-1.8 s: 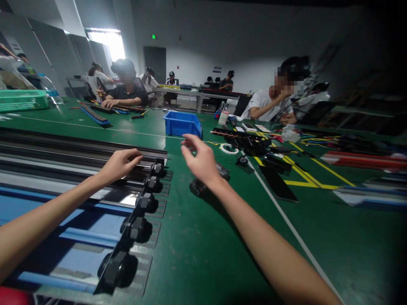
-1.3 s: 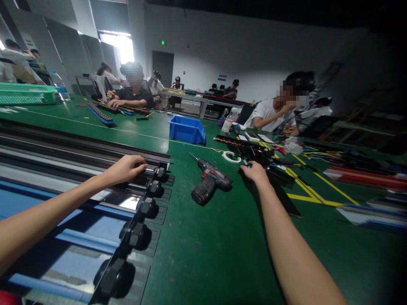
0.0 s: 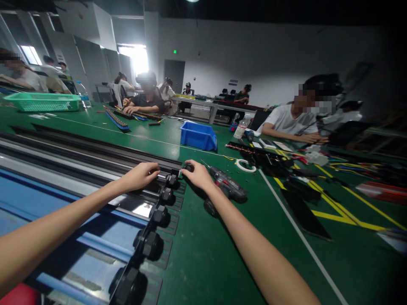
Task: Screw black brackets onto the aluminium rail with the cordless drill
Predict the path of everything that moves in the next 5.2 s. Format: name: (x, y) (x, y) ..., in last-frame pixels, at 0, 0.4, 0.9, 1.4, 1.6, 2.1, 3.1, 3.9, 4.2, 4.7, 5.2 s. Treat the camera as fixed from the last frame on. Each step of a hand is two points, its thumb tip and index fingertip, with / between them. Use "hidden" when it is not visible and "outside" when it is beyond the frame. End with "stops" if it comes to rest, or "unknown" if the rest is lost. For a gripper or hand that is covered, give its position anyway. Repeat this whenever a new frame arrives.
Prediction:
right hand: (183, 169)/(185, 162) (183, 170)/(183, 163) (188, 170)/(188, 165) (186, 171)/(184, 168) (185, 173)/(183, 168) (188, 170)/(185, 164) (234, 174)/(233, 172) (205, 151)/(206, 149) (202, 154)/(202, 154) (202, 150)/(200, 156) (201, 151)/(198, 158)

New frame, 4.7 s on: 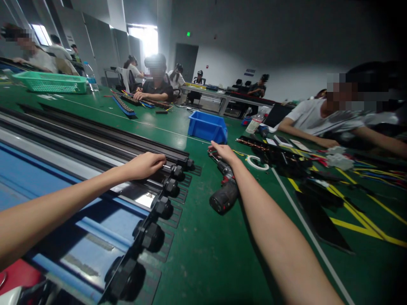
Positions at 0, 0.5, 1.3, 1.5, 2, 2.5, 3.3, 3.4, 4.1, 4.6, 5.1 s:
right hand: (212, 142)/(208, 149) (209, 143)/(206, 151) (208, 144)/(207, 151) (209, 144)/(208, 151) (210, 143)/(209, 149) (213, 141)/(212, 145) (212, 147)/(213, 144) (212, 146)/(213, 144) (214, 139)/(213, 145) (220, 137)/(214, 143) (220, 138)/(212, 144)

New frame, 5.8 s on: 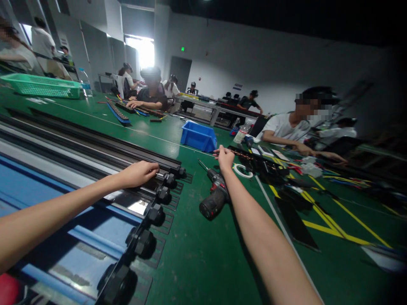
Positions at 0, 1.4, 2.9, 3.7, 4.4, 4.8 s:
black and red cordless drill: (216, 191) (218, 192) (223, 187) (226, 193) stops
left hand: (158, 171)/(157, 175) (224, 221)/(210, 202) (183, 171)/(178, 163) (180, 171)/(172, 173) stops
right hand: (221, 143)/(217, 151) (235, 198)/(227, 211) (229, 178)/(220, 178) (227, 186)/(215, 182) (225, 186)/(214, 183) (223, 185)/(213, 182)

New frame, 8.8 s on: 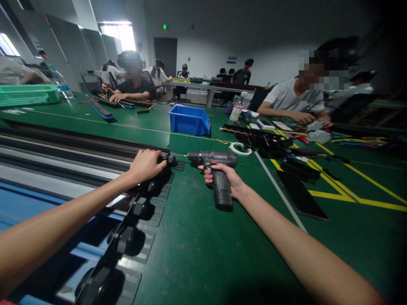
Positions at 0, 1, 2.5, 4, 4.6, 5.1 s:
black and red cordless drill: (219, 172) (220, 173) (231, 170) (237, 169) (229, 167) (237, 167)
right hand: (212, 167)/(203, 164) (217, 165)/(210, 164) (240, 157)/(230, 161) (236, 157)/(228, 161) (224, 159)/(221, 157) (235, 156)/(231, 159)

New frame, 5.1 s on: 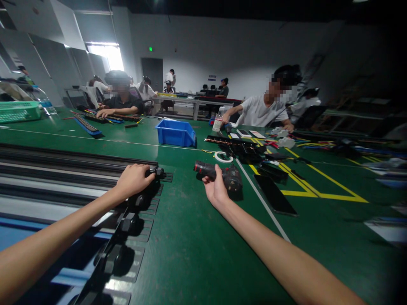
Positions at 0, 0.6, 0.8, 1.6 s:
black and red cordless drill: (219, 175) (216, 174) (212, 175) (199, 189)
left hand: (155, 174)/(148, 176) (155, 173)/(149, 175) (156, 174)/(148, 176) (154, 167)/(152, 159)
right hand: (217, 165)/(214, 168) (212, 166)/(211, 167) (207, 169)/(204, 167) (198, 193)/(188, 192)

